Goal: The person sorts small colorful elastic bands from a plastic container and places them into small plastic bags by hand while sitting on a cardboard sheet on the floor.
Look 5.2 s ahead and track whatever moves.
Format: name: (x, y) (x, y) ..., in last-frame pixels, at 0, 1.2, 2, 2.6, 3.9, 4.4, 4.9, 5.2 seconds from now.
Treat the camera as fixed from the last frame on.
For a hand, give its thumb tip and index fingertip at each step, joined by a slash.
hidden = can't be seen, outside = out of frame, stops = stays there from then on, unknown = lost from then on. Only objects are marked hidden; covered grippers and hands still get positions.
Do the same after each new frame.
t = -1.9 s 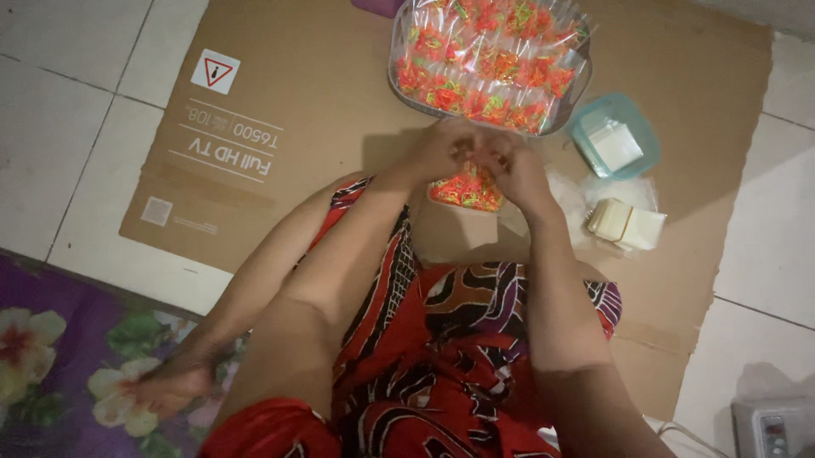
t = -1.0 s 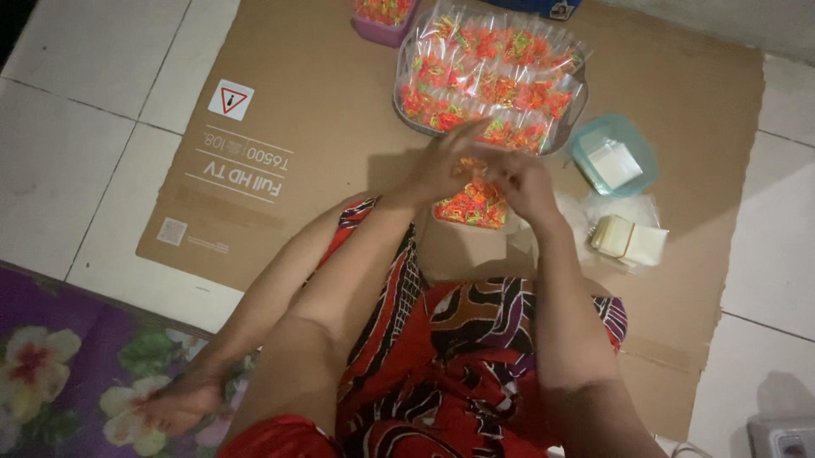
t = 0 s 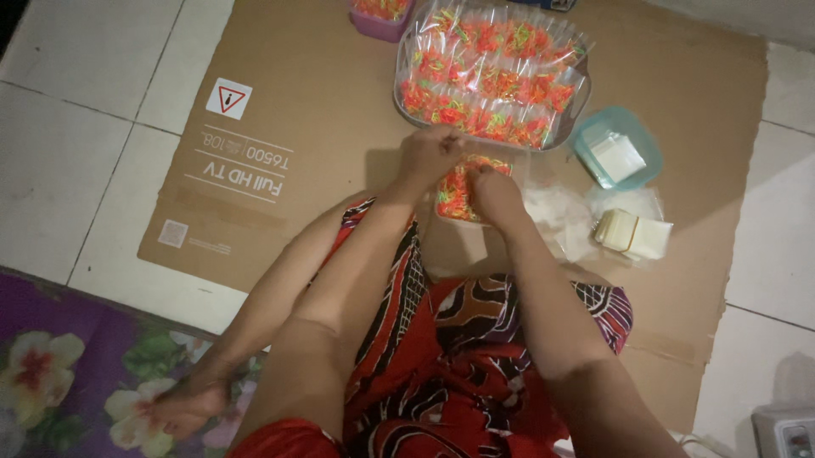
small clear plastic bag: (461, 145) (464, 153) (473, 167) (480, 166) (473, 167) (476, 164) (475, 157) (460, 141)
left hand: (463, 145)/(462, 138) (462, 158)/(468, 153) (467, 170)/(469, 162) (466, 168)/(472, 163) (489, 193)/(493, 159) (486, 189)/(498, 150) (483, 179)/(485, 157) (471, 152)/(474, 132)
right hand: (473, 197)/(472, 185) (482, 202)/(484, 196) (473, 162)/(470, 150) (485, 175)/(489, 156) (479, 183)/(478, 172) (487, 170)/(487, 161) (493, 155)/(491, 147) (478, 185)/(475, 174)

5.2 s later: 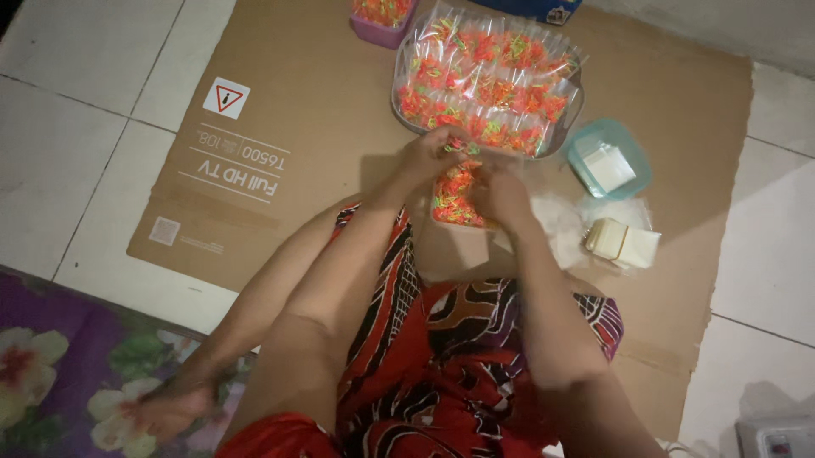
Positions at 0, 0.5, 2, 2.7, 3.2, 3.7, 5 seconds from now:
small clear plastic bag: (458, 148) (464, 164) (477, 167) (477, 166) (476, 164) (461, 136) (473, 159)
left hand: (469, 159)/(472, 138) (469, 174)/(473, 154) (472, 186)/(476, 164) (480, 188)/(480, 168) (481, 181)/(477, 163) (464, 149)/(458, 126) (481, 175)/(491, 149)
right hand: (475, 191)/(472, 180) (491, 185)/(486, 173) (510, 159)/(501, 150) (505, 168)/(489, 153) (497, 154)/(492, 159) (464, 203)/(469, 195) (481, 163)/(487, 157)

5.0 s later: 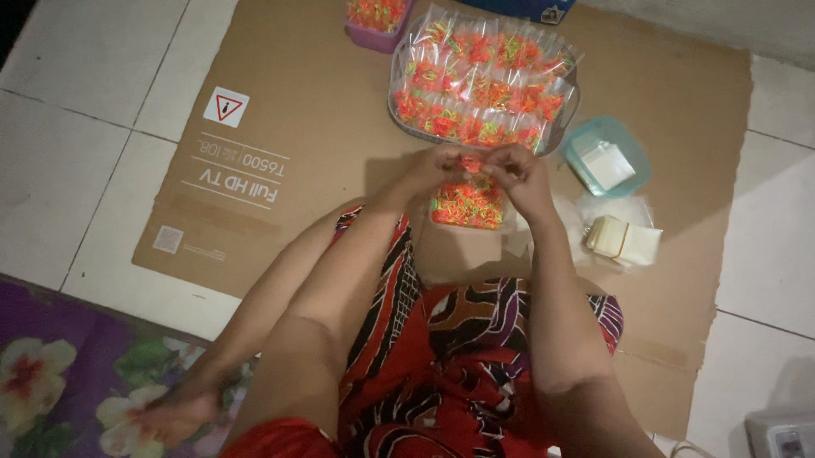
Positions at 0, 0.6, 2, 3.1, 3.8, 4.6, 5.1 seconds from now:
small clear plastic bag: (471, 163) (464, 165) (497, 179) (547, 207) (490, 172) (453, 51) hidden
left hand: (479, 179)/(489, 152) (452, 174)/(454, 160) (227, 311)/(231, 307) (431, 316)/(428, 300) (485, 178)/(488, 169) (451, 66)/(454, 61) (461, 103)/(467, 92)
right hand: (479, 166)/(486, 160) (494, 181)/(492, 175) (505, 181)/(509, 173) (566, 207)/(569, 198) (506, 174)/(502, 167) (521, 166)/(519, 162) (591, 170)/(591, 166)

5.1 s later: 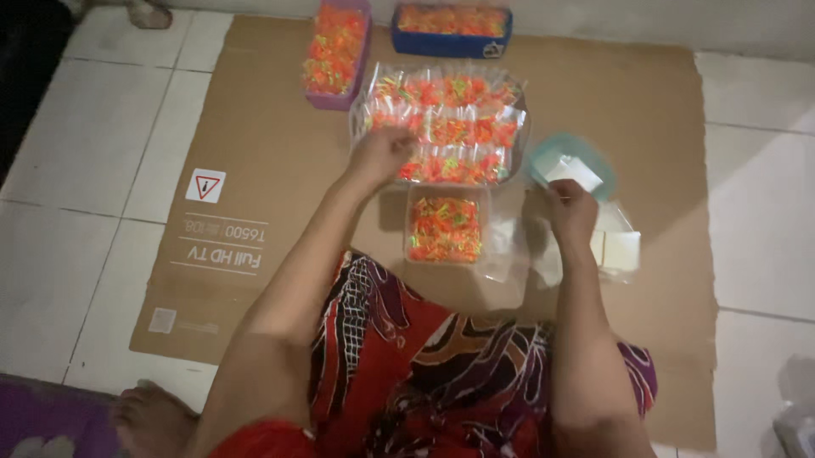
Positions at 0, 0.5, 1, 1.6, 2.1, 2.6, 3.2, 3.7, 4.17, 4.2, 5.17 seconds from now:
small clear plastic bag: hidden hidden hidden hidden hidden hidden hidden hidden (506, 252) (506, 251) (523, 221)
left hand: (411, 152)/(416, 140) (425, 267)/(433, 257) (420, 257)/(431, 254) (421, 256)/(431, 255) (421, 257)/(426, 254) (416, 253)/(425, 252) (416, 256)/(426, 253) (420, 256)/(427, 251) (419, 256)/(427, 252) (419, 256)/(427, 252) (442, 255)/(444, 237)
right hand: (552, 190)/(552, 186) (531, 231)/(534, 229) (518, 231)/(516, 220) (524, 242)/(522, 228) (532, 239)/(535, 237) (494, 223)/(493, 220) (503, 251)/(516, 235) (502, 258)/(508, 256) (520, 256)/(526, 248) (521, 254)/(525, 251) (533, 225)/(533, 219)

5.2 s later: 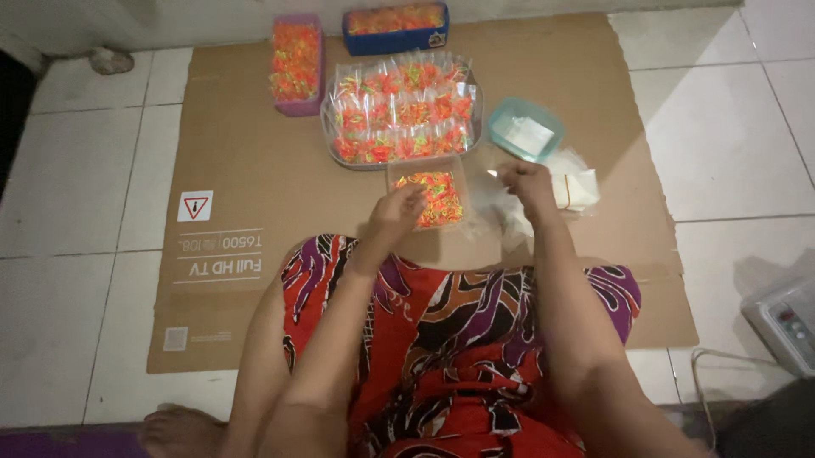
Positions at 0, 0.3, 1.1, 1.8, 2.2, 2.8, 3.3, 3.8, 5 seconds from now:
small clear plastic bag: (493, 174) (427, 168) (418, 170) (434, 171) (435, 177) (436, 176) (434, 176) (441, 179) (429, 177)
left hand: (428, 206)/(426, 192) (423, 180)/(414, 157) (416, 164)/(417, 157) (428, 161)/(430, 155) (435, 184)/(436, 175) (434, 182)/(431, 184) (432, 178)/(430, 182) (442, 173)/(440, 175) (425, 182)/(422, 176)
right hand: (502, 175)/(501, 172) (434, 181)/(435, 172) (428, 181)/(425, 177) (441, 178)/(443, 172) (438, 181)/(437, 184) (437, 182)/(438, 165) (436, 188)/(442, 180) (440, 198)/(442, 195) (439, 172)/(432, 165)

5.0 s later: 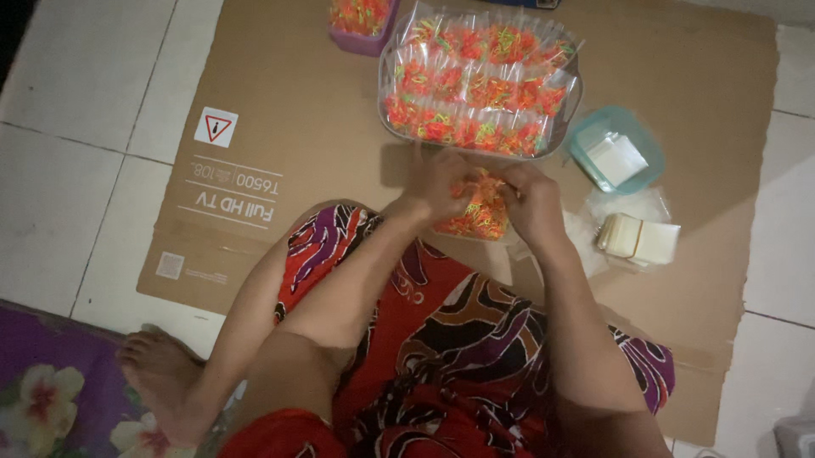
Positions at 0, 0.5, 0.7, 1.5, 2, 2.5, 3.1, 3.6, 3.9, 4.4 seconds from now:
small clear plastic bag: (485, 186) (485, 181) (467, 181) (475, 186) (479, 181) (486, 180) (482, 173) (483, 172) (482, 174) (485, 180)
left hand: (478, 189)/(476, 180) (470, 190)/(470, 181) (471, 186)/(469, 187) (473, 194)/(478, 181) (471, 179)/(487, 157) (491, 192)/(497, 158) (495, 197)/(497, 158) (485, 175)/(496, 151) (491, 192)/(495, 156) (489, 197)/(491, 158)
right hand: (500, 186)/(493, 175) (505, 180)/(497, 167) (495, 214)/(493, 211) (486, 181)/(472, 157) (500, 186)/(497, 176) (494, 189)/(495, 181) (499, 191)/(492, 179) (491, 185)/(491, 177) (478, 189)/(482, 172) (504, 182)/(504, 177)

